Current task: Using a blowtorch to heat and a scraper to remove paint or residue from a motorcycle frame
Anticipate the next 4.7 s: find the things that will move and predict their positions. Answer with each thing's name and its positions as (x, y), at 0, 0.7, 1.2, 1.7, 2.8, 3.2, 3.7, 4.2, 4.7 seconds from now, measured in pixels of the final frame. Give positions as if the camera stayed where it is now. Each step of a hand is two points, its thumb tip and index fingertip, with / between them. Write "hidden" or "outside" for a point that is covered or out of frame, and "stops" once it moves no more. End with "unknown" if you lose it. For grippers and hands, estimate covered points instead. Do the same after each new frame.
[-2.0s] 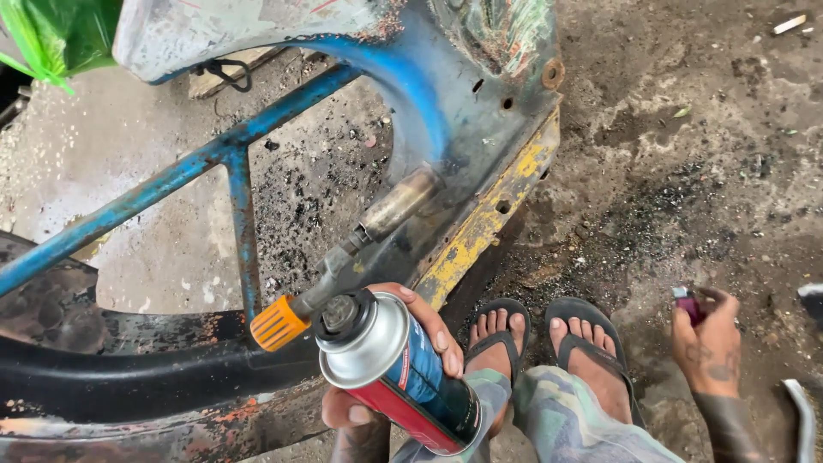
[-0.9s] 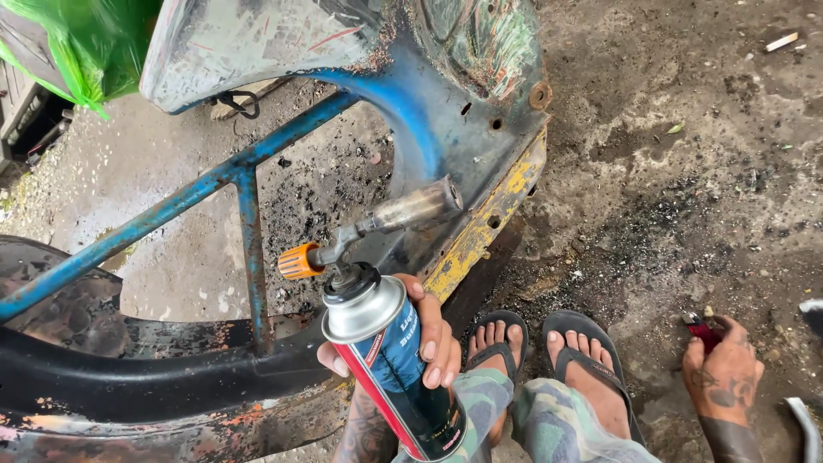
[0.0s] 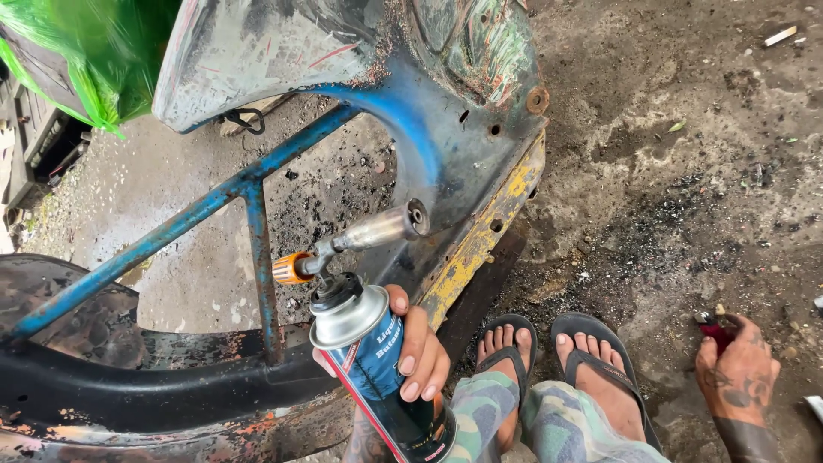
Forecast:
blowtorch on red butane can: (370, 358) (373, 362) (375, 359) (388, 336) (444, 237) (447, 236) (443, 236) (442, 237) (435, 235)
left hand: (326, 335)/(400, 303) (327, 353)/(406, 309) (334, 346)/(408, 305) (351, 357)/(419, 272) (444, 258)/(441, 199) (448, 260)/(445, 200) (444, 263)/(440, 198) (440, 264)/(440, 203) (431, 268)/(437, 201)
right hand: (712, 341)/(734, 321) (708, 340)/(729, 320) (708, 340)/(730, 319) (711, 340)/(733, 320) (705, 336)/(725, 315) (703, 334)/(723, 313) (789, 384)/outside outside outside

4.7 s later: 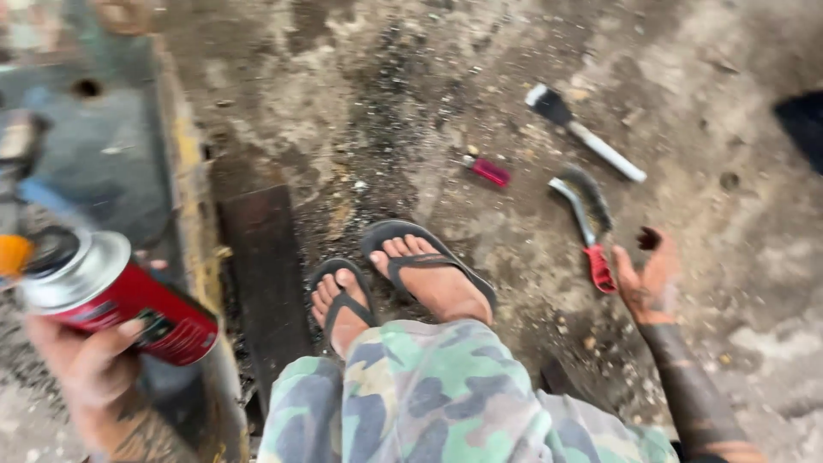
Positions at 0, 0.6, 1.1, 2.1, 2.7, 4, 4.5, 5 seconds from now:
blowtorch on red butane can: (113, 291) (119, 287) (99, 308) (25, 334) (5, 327) (54, 323) (42, 312) (26, 315)
metal scraper with black blade: (583, 132) (583, 132) (552, 118) outside outside outside outside outside
left hand: (140, 332)/(77, 246) (152, 327)/(83, 252) (140, 342)/(74, 274) (67, 358)/outside (53, 354)/outside (99, 339)/outside (93, 328)/outside (81, 332)/outside
right hand: (618, 248)/(644, 227) (618, 214)/(640, 192) (609, 157)/(599, 140) (268, 198)/(264, 177) (194, 192)/(191, 165) (161, 185)/(120, 151) (172, 182)/(132, 149) (175, 184)/(135, 151)

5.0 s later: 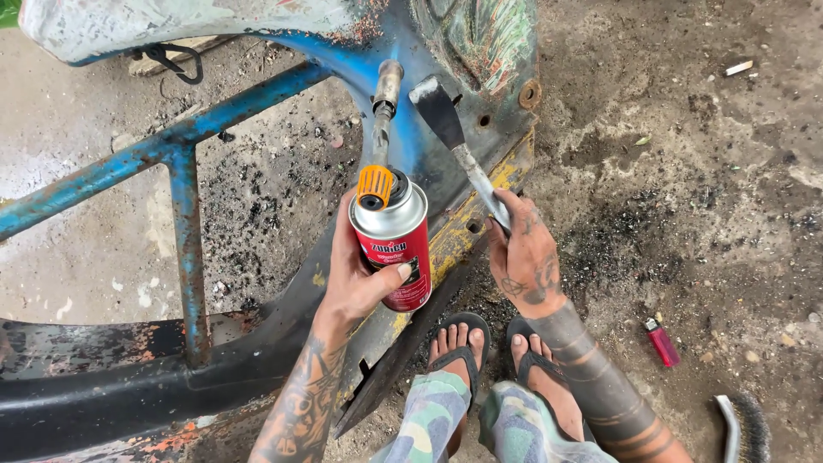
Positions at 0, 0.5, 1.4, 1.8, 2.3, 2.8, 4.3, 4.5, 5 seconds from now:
blowtorch on red butane can: (391, 238) (390, 239) (387, 243) (379, 246) (377, 250) (386, 244) (410, 239) (424, 231) (446, 235)
metal scraper with black blade: (464, 156) (464, 158) (459, 125) (459, 131) (465, 128) (461, 115) (463, 118) (462, 119) (467, 136)
left hand: (411, 272)/(385, 186) (409, 273)/(385, 189) (405, 276)/(383, 198) (399, 278)/(374, 198) (395, 282)/(371, 203) (403, 279)/(381, 195) (436, 273)/(401, 188) (452, 264)/(409, 175) (478, 267)/(432, 173)
right hand: (490, 219)/(496, 189) (497, 227)/(497, 189) (490, 191)/(487, 158) (487, 191)/(487, 156) stops

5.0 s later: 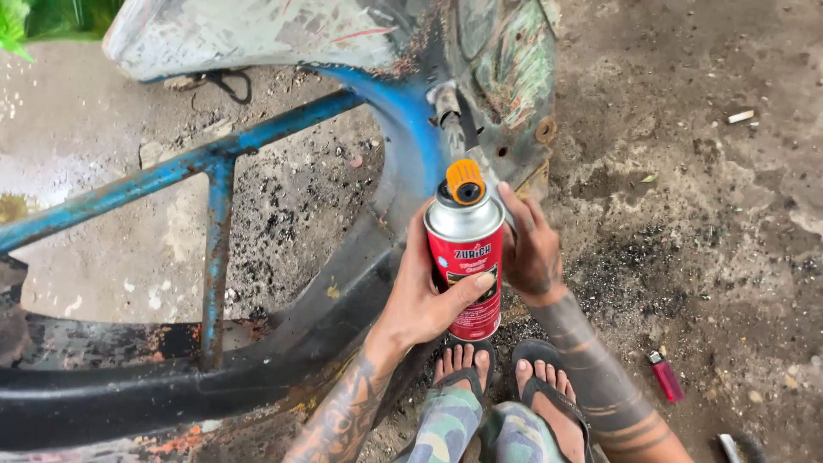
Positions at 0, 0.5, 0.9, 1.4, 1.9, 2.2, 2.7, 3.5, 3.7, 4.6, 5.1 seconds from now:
blowtorch on red butane can: (465, 252) (452, 256) (450, 255) (441, 244) (438, 237) (437, 234) (436, 237) (431, 248) (431, 253) stops
metal scraper with black blade: (484, 165) (474, 137) (480, 146) (474, 142) (480, 163) (489, 155) (483, 156) (478, 142) (482, 143) (492, 146) (490, 151)
left hand: (495, 282)/(454, 195) (478, 284)/(437, 198) (474, 288)/(438, 203) (458, 278)/(430, 200) (454, 263)/(427, 188) (450, 262)/(426, 189) (451, 266)/(430, 191) (451, 281)/(425, 200) (449, 284)/(421, 204) (449, 286)/(419, 201) (445, 291)/(417, 206)
right hand: (501, 212)/(503, 178) (494, 194)/(498, 159) (503, 203)/(498, 167) (506, 196)/(497, 157) (502, 214)/(495, 176) (520, 209)/(512, 172) (507, 205)/(502, 166) (508, 202)/(505, 162) (509, 200)/(507, 159) (520, 201)/(518, 163) (514, 204)/(511, 167)

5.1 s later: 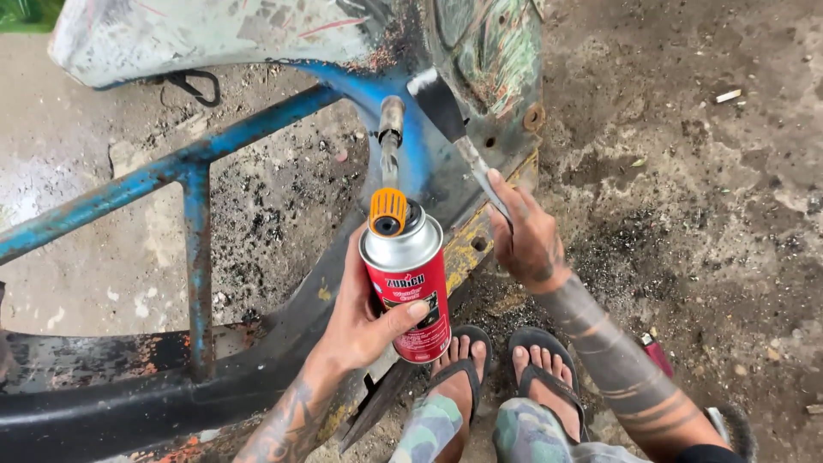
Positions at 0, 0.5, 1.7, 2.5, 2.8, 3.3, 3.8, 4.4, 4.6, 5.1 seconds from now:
blowtorch on red butane can: (405, 274) (393, 262) (409, 263) (406, 255) (407, 244) (408, 236) (408, 236) (408, 232) (410, 225) (411, 214)
metal scraper with black blade: (469, 152) (466, 149) (471, 127) (468, 143) (473, 142) (479, 147) (478, 125) (489, 152) (496, 151) (499, 153)
left hand: (426, 313)/(394, 219) (417, 297)/(380, 203) (429, 298)/(399, 210) (426, 284)/(396, 205) (428, 273)/(396, 194) (430, 268)/(396, 185) (432, 269)/(399, 183) (432, 263)/(395, 178) (432, 256)/(398, 174) (433, 245)/(396, 164)
right hand: (496, 207)/(492, 169) (502, 194)/(498, 156) (502, 189)/(501, 151) (497, 202)/(495, 170) (496, 202)/(496, 169) (492, 205)/(494, 173) (487, 189)/(492, 152) (496, 208)/(499, 174) (499, 210)/(499, 175) (502, 211)/(503, 179)

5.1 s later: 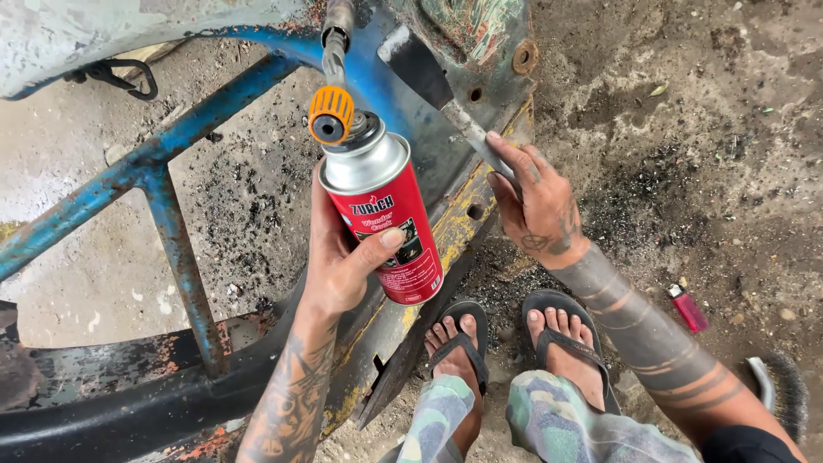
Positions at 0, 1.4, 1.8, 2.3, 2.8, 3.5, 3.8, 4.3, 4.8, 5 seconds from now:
blowtorch on red butane can: (375, 202) (304, 234) (375, 261) (384, 279) (388, 279) (383, 271) (381, 267) (369, 250) (377, 262) (380, 261)
magenta lighter: (687, 309) (652, 290) (672, 237) (482, 133) (476, 109) (454, 97) (453, 97) (686, 224) (555, 160) (478, 116)
metal scraper with black blade: (459, 118) (695, 299) stops
left hand: (403, 235)/(353, 144) (472, 325)/(466, 304) (388, 312)/(367, 214) (395, 332)/(378, 226) (398, 331)/(383, 225) (397, 318)/(379, 218) (393, 313)/(371, 210) (384, 295)/(358, 193) (391, 306)/(367, 201) (394, 306)/(368, 202)
right hand: (497, 175)/(491, 138) (645, 295)/(666, 286) (657, 246)/(679, 208) (452, 111)/(448, 98) (448, 90)/(435, 79) (433, 79)/(414, 66) (432, 80)/(411, 69) (683, 232)/(709, 205) (533, 147)/(527, 120) (438, 99)/(432, 77)

